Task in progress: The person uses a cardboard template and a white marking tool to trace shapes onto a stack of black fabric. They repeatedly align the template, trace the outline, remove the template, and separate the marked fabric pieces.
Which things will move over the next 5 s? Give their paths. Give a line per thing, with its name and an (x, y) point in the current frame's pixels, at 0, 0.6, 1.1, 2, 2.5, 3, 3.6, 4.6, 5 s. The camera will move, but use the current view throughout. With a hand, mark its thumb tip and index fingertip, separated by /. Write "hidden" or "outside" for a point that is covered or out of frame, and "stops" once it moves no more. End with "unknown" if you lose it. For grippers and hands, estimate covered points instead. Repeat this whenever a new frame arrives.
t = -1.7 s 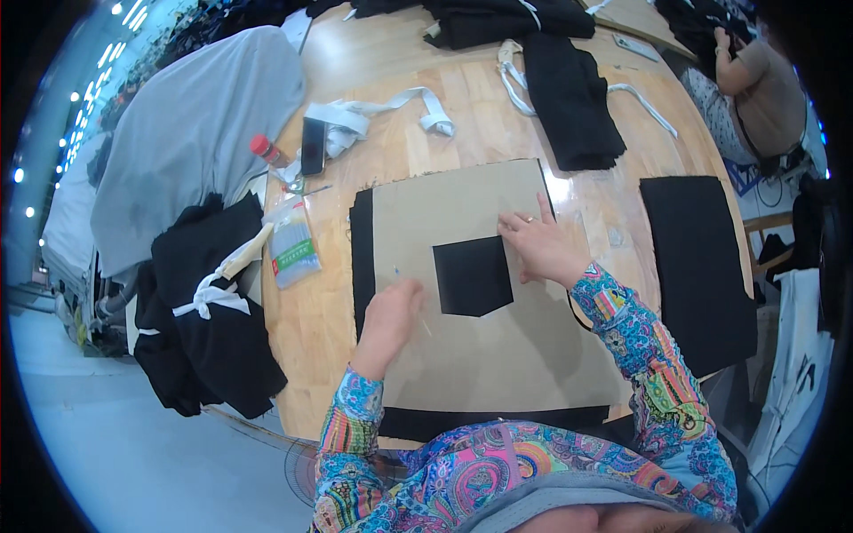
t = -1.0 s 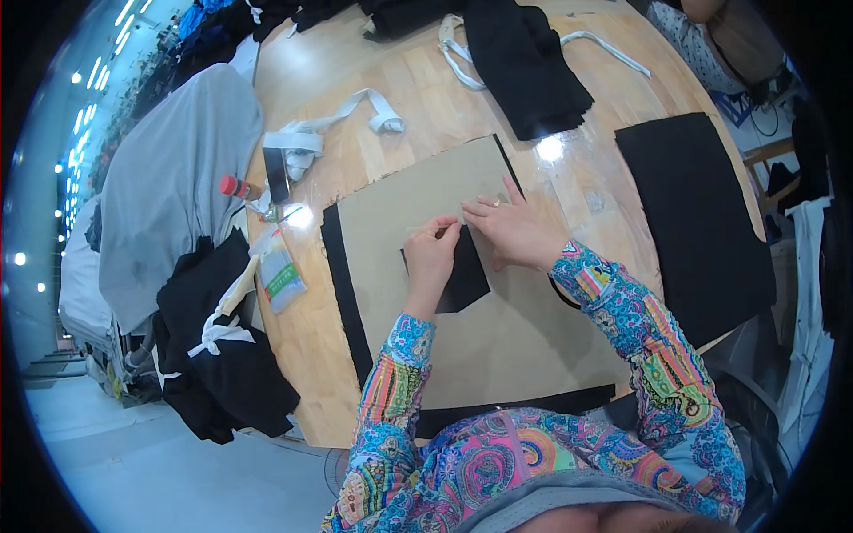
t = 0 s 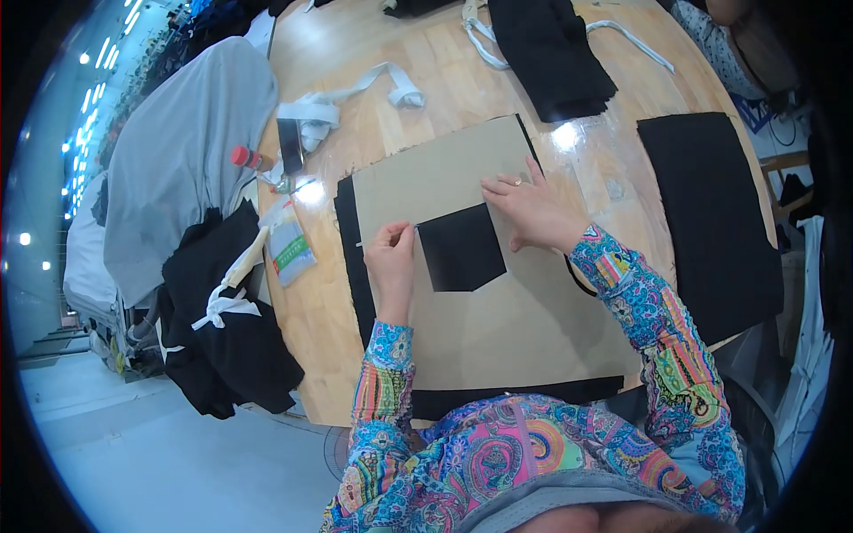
cardboard template with pocket cutout: (477, 302) (478, 302) (479, 302) (479, 303) (480, 302) (481, 301) (482, 302) (503, 295) (507, 296)
thin white marking pen: (391, 236) (396, 235) (397, 235) (399, 239) (412, 298) (441, 301) (448, 301) (475, 284) (480, 284)
left hand: (408, 226)/(407, 224) (407, 226)/(405, 225) (410, 225)/(408, 223) (413, 231)/(410, 230) (428, 288)/(426, 285) (456, 291)/(453, 288) (463, 291)/(462, 289) (494, 277)/(493, 271) (497, 277)/(496, 272)

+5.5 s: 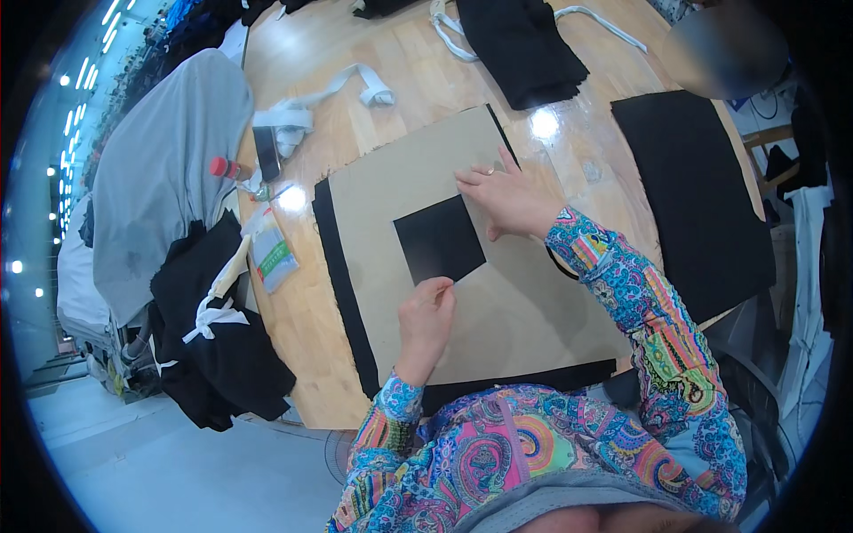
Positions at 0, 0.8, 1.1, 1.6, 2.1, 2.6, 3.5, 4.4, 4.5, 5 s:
cardboard template with pocket cutout: (471, 293) (466, 296) (464, 297) (485, 293) (459, 286) (470, 269) (432, 274) (258, 302) stops
thin white marking pen: (432, 294) (438, 208) (438, 209) (463, 270) (370, 329) (356, 313) (317, 351) (382, 359) (410, 375) (417, 364)
black fabric panel: (441, 245) (441, 245) (441, 245) (441, 245) (441, 245) (441, 245) (441, 245) (433, 303) (436, 298) (451, 286)
left hand: (448, 289)/(447, 283) (451, 199)/(449, 197) (452, 199)/(450, 195) (479, 264)/(479, 258) (376, 309)/(366, 303) (371, 294)/(363, 294) (322, 324)/(312, 335) (386, 377)/(384, 373) (414, 375)/(414, 372) (434, 357)/(425, 361)
right hand: (499, 235)/(463, 185) (498, 233)/(465, 188) (498, 233)/(465, 190) (497, 233)/(465, 188) (498, 228)/(464, 183) (501, 223)/(479, 184) (510, 284)/(512, 242) (536, 361)/(530, 346) (537, 355)/(533, 348) (595, 302)/(590, 298)

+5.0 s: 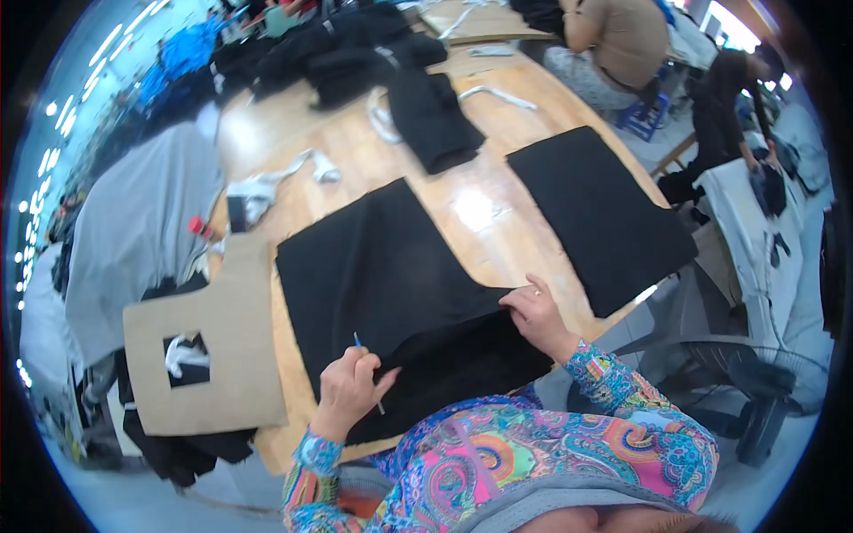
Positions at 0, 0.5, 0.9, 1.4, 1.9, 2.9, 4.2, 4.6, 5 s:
thin white marking pen: (368, 372) (403, 194) (523, 127) (584, 288) (597, 319) (351, 388) (515, 352) (516, 353) (524, 351)
black fabric panel: (386, 286) (526, 226) (580, 122) (600, 210) (599, 217) (583, 204) stops
black fabric panel: (446, 373) (446, 373) (446, 373) (446, 373) (446, 373) (446, 373) (367, 317) (371, 313) (379, 310)
left hand: (383, 368)/(374, 364) (431, 185)/(423, 181) (544, 94)/(535, 99) (588, 283)/(590, 282) (599, 317)/(601, 313) (378, 395)/(372, 398) (515, 355)/(515, 350) (515, 352)/(514, 350) (521, 351)/(519, 347)
right hand: (517, 308)/(509, 303) (638, 152)/(638, 149) (696, 73)/(690, 65) (685, 221)/(681, 219) (689, 248)/(689, 239) (485, 161)/(489, 160) (414, 192)/(421, 184) stops

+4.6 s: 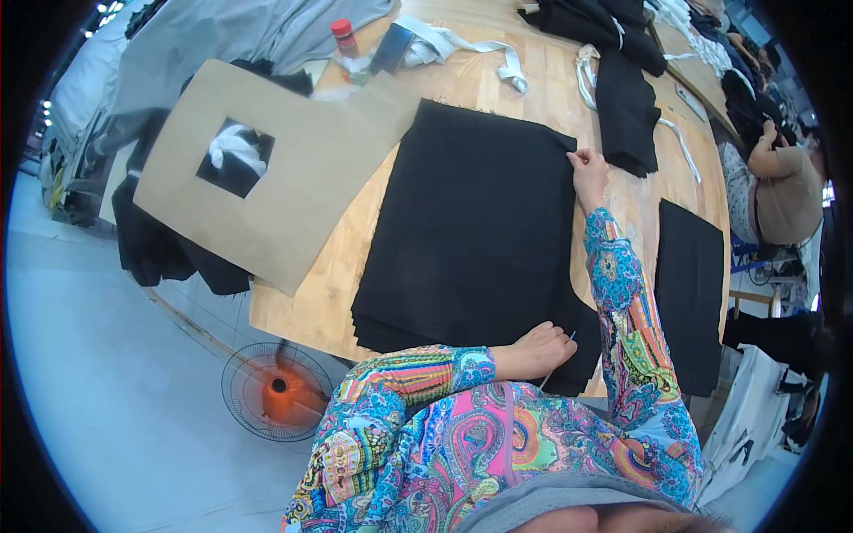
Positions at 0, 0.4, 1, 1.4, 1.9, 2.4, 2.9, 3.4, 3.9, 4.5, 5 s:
cardboard template with pocket cutout: (279, 176) (279, 176) (279, 176) (279, 176) (285, 178) (263, 189) (497, 267) (491, 273) (496, 268) stops
thin white marking pen: (560, 358) (565, 362) (571, 365) (251, 267) (214, 271) (108, 358) (357, 259) (386, 243) (395, 244) (399, 245) (386, 307)
black fabric panel: (475, 232) (478, 232) (482, 234) (491, 220) stops
left hand: (560, 357)/(560, 355) (563, 360)/(565, 356) (570, 364)/(573, 359) (257, 239)/(247, 243) (222, 243)/(210, 250) (116, 300)/(100, 326) (384, 235)/(371, 227) (407, 235)/(398, 231) (411, 233)/(403, 229) (413, 233)/(404, 230) (401, 294)/(388, 291)
right hand: (569, 154)/(576, 157) (573, 155)/(579, 157) (579, 158)/(586, 157) (507, 206)/(516, 171) (461, 251)/(467, 208) (560, 146)/(571, 99) (678, 204)/(664, 189) (472, 165)/(483, 129) unknown

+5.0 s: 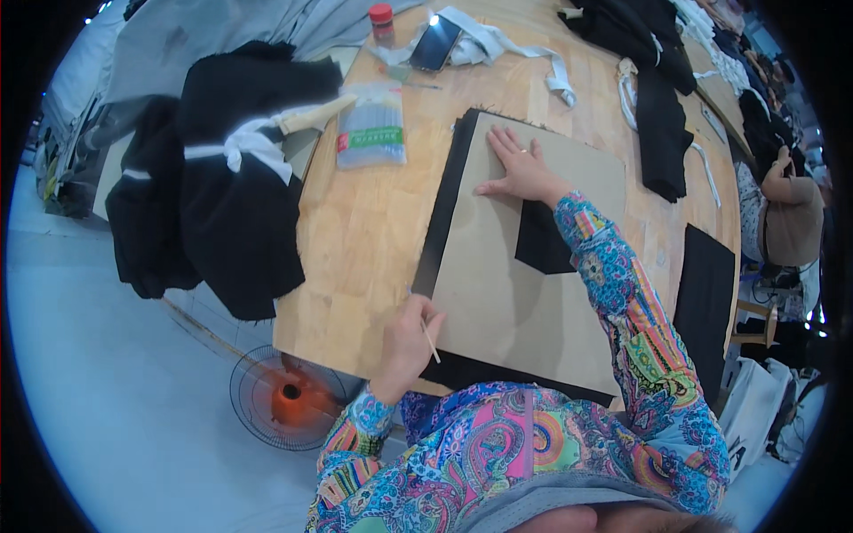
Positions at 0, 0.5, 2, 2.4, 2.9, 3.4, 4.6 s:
cardboard template with pocket cutout: (533, 284) (530, 282) (525, 279) (520, 282) (501, 278) (511, 278) (517, 285)
thin white marking pen: (425, 329) (414, 342) (401, 342) (395, 337) (460, 237) (454, 233) (541, 199)
left hand: (440, 315)/(427, 313) (429, 328)/(415, 332) (419, 328)/(406, 332) (410, 329)/(398, 325) (474, 236)/(466, 225) (467, 234)/(458, 225) (560, 201)/(553, 197)
right hand: (477, 193)/(491, 134) (477, 199)/(489, 130) (466, 202)/(479, 133) (461, 207)/(474, 134) (454, 203)/(465, 136) (553, 257)/(561, 201) (560, 274)/(570, 217)

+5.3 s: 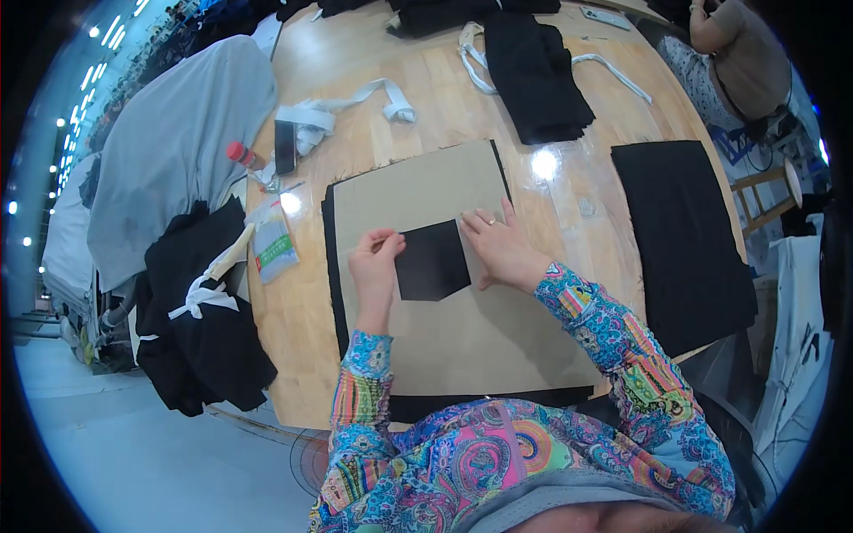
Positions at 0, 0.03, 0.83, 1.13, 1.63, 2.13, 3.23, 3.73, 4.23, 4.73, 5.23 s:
cardboard template with pocket cutout: (445, 312) (445, 311) (443, 312) (442, 311) (443, 311) (444, 311) (444, 310) (451, 311) (459, 311) (467, 312) (472, 315)
thin white marking pen: (372, 245) (366, 246) (369, 240) (360, 244) (371, 244) (371, 245) (386, 308) (418, 312) (384, 308) (445, 297) (449, 294)
left hand: (397, 232)/(398, 230) (389, 234)/(390, 232) (385, 236)/(383, 235) (376, 237)/(375, 236) (382, 235)/(381, 235) (381, 236)/(380, 234) (401, 301)/(401, 298) (432, 302)/(430, 299) (397, 299)/(394, 295) (458, 289)/(456, 285) (463, 287)/(461, 284)

